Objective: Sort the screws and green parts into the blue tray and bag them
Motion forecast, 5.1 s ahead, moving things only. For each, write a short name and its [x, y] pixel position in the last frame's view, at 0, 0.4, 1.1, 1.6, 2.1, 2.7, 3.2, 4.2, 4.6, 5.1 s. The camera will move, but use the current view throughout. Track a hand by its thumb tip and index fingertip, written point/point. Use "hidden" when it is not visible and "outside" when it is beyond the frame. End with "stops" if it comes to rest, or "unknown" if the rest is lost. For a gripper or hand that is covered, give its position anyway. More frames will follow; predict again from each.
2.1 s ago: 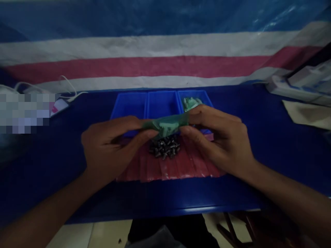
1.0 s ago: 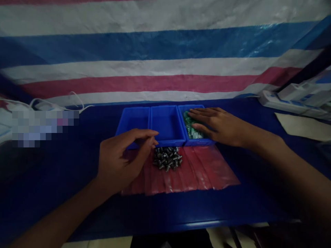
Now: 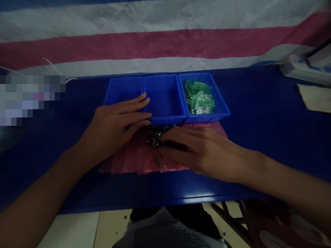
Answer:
small dark metal screw: hidden hidden hidden hidden hidden hidden hidden [164, 107] [150, 102] [150, 102]
left hand: [151, 121]/[157, 119] [149, 121]/[155, 123] [144, 121]/[156, 124] [149, 120]/[156, 121] [147, 120]/[154, 120] [144, 119]/[154, 120] [146, 120]/[154, 120] stops
right hand: [170, 151]/[163, 157] [169, 146]/[158, 150] [170, 136]/[152, 129] [162, 150]/[156, 149] [164, 141]/[159, 140] [164, 150]/[152, 154] [169, 154]/[160, 155] [175, 139]/[158, 97] [165, 149]/[155, 147] [163, 148]/[159, 148]

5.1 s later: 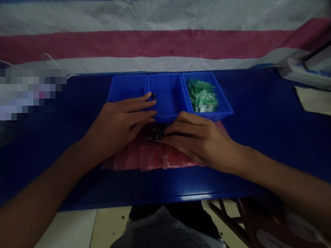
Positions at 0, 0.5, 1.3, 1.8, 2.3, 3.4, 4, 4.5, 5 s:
small dark metal screw: hidden hidden hidden hidden hidden [166, 119] [163, 93] stops
right hand: [166, 145]/[162, 146] [172, 140]/[162, 143] outside unknown

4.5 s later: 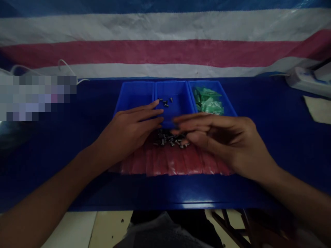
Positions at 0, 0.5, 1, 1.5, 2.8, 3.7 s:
left hand: [155, 123]/[163, 124] [155, 123]/[164, 124] [156, 124]/[166, 124] [156, 123]/[166, 123] [156, 123]/[164, 124] [162, 118]/[167, 123]
right hand: [185, 141]/[180, 132] [178, 150]/[170, 154] [180, 154]/[179, 150] [188, 140]/[173, 139] [201, 119]/[186, 107] [182, 146]/[173, 149]

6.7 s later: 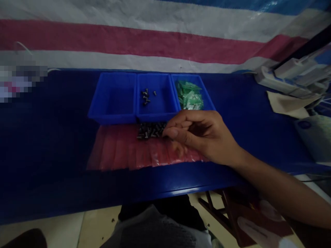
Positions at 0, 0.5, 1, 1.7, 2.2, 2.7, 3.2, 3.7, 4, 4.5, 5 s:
small dark metal screw: hidden hidden hidden hidden hidden hidden [172, 143] [157, 90] [157, 90] hidden hidden
small dark metal screw: hidden hidden hidden hidden hidden hidden hidden hidden hidden [165, 133] [148, 104]
right hand: [159, 137]/[164, 137] [165, 139]/[150, 141] [159, 141]/[149, 141] [173, 106]/[164, 96] [165, 137]/[154, 141] [166, 135]/[157, 137] [160, 139]/[165, 144] [166, 136]/[156, 142] [164, 137]/[159, 142] [164, 136]/[149, 138] [181, 113]/[171, 97]

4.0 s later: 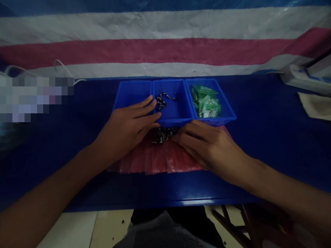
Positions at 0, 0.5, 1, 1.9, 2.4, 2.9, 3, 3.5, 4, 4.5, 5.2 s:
small dark metal screw: hidden [182, 140] [168, 112] hidden hidden hidden hidden hidden hidden hidden hidden
small dark metal screw: hidden hidden hidden hidden hidden hidden hidden [178, 149] [174, 122] hidden hidden
right hand: [180, 143]/[174, 148] [181, 143]/[167, 144] [202, 121]/[192, 105] [185, 141]/[172, 142] [200, 110]/[189, 98] [181, 149]/[171, 154] [181, 146]/[172, 152] [177, 146]/[173, 149] [192, 125]/[175, 115] [182, 145]/[169, 148] [180, 146]/[169, 149]

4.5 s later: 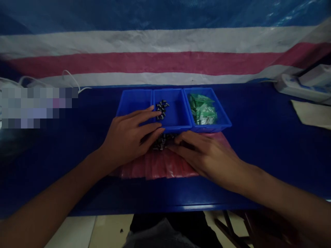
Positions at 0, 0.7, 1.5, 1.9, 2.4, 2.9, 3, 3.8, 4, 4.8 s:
small dark metal screw: hidden hidden hidden hidden hidden hidden [189, 158] [182, 119] hidden hidden
right hand: [182, 149]/[169, 152] [179, 150]/[169, 154] [175, 153]/[181, 156] [201, 119]/[194, 114] [184, 147]/[178, 150] [174, 157]/[181, 159] [174, 157]/[187, 164] [193, 139]/[184, 90] [199, 128]/[186, 116] [179, 150]/[173, 153]

